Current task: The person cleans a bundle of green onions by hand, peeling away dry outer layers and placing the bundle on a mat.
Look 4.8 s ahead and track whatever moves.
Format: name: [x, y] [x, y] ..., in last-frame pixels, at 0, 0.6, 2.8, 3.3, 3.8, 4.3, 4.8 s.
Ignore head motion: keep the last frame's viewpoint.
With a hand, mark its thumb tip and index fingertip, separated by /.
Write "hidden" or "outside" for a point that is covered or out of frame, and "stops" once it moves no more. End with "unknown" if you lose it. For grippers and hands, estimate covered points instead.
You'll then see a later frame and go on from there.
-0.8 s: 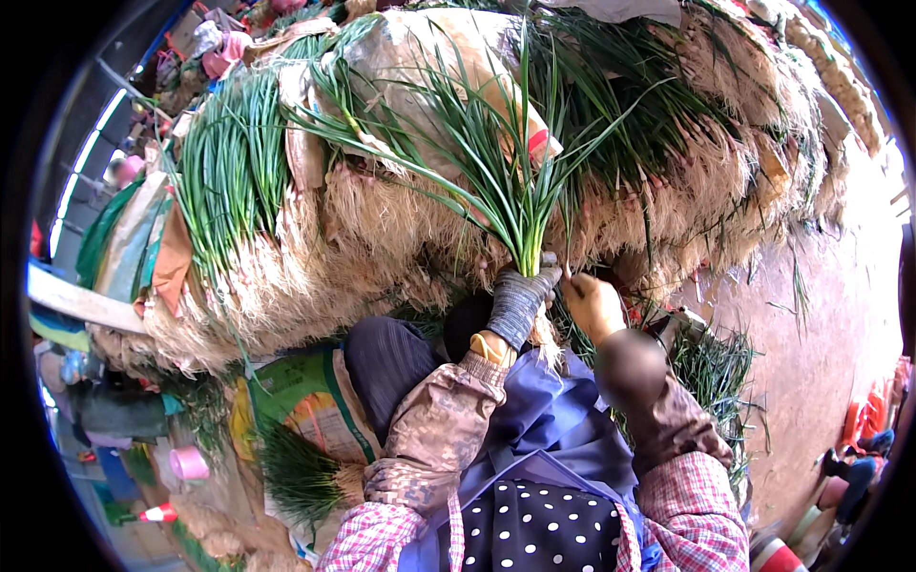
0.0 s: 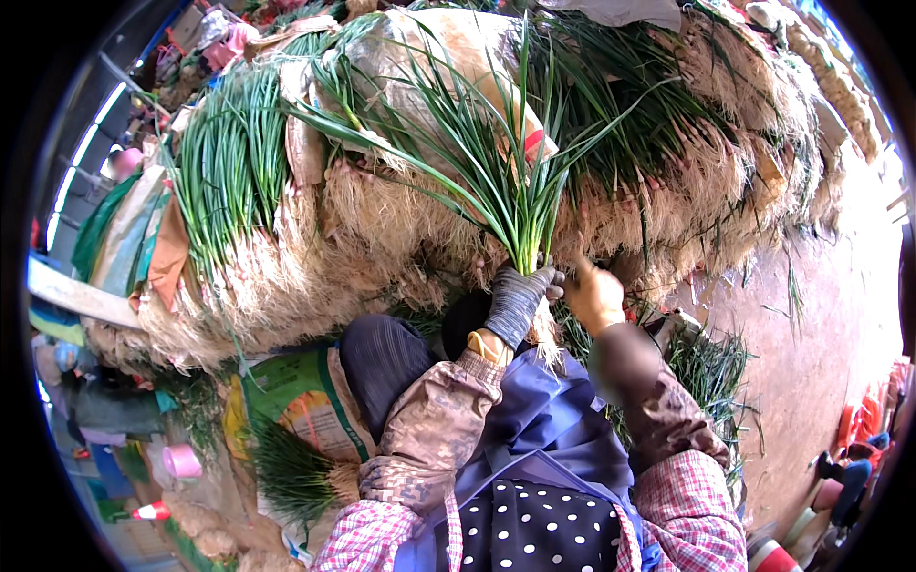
bundle of green onions: [524, 226] [532, 227] [533, 222] [530, 215] [544, 225] [539, 217] [535, 216]
left hand: [555, 268]/[550, 262] [561, 267]/[553, 274] [551, 262]/[543, 265] [563, 270]/[557, 259] [571, 283]/[569, 286] [575, 261]/[577, 240] [568, 258]/[571, 252]
right hand: [562, 283]/[576, 272] [578, 263]/[561, 265] [566, 267]/[573, 271] [588, 215]/[602, 213] [579, 263]/[578, 268] [606, 199]/[627, 198] [615, 391]/[624, 388]

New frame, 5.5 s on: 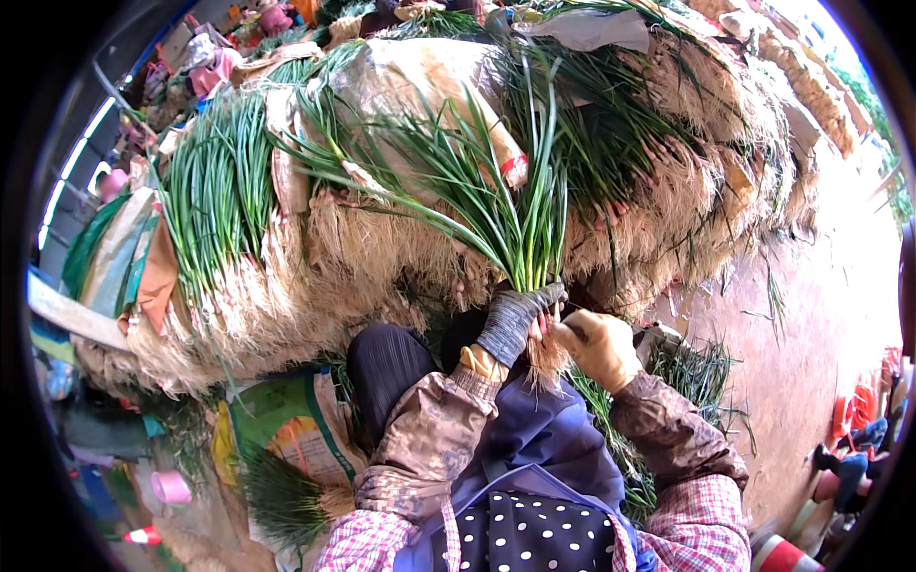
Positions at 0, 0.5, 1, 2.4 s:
left hand: [560, 287]/[555, 301] [554, 289]/[551, 286] [555, 282]/[554, 281] [546, 287]/[541, 290]
right hand: [556, 332]/[572, 328] [558, 274]/[556, 276] [619, 218]/[627, 213] [564, 347]/[563, 337]

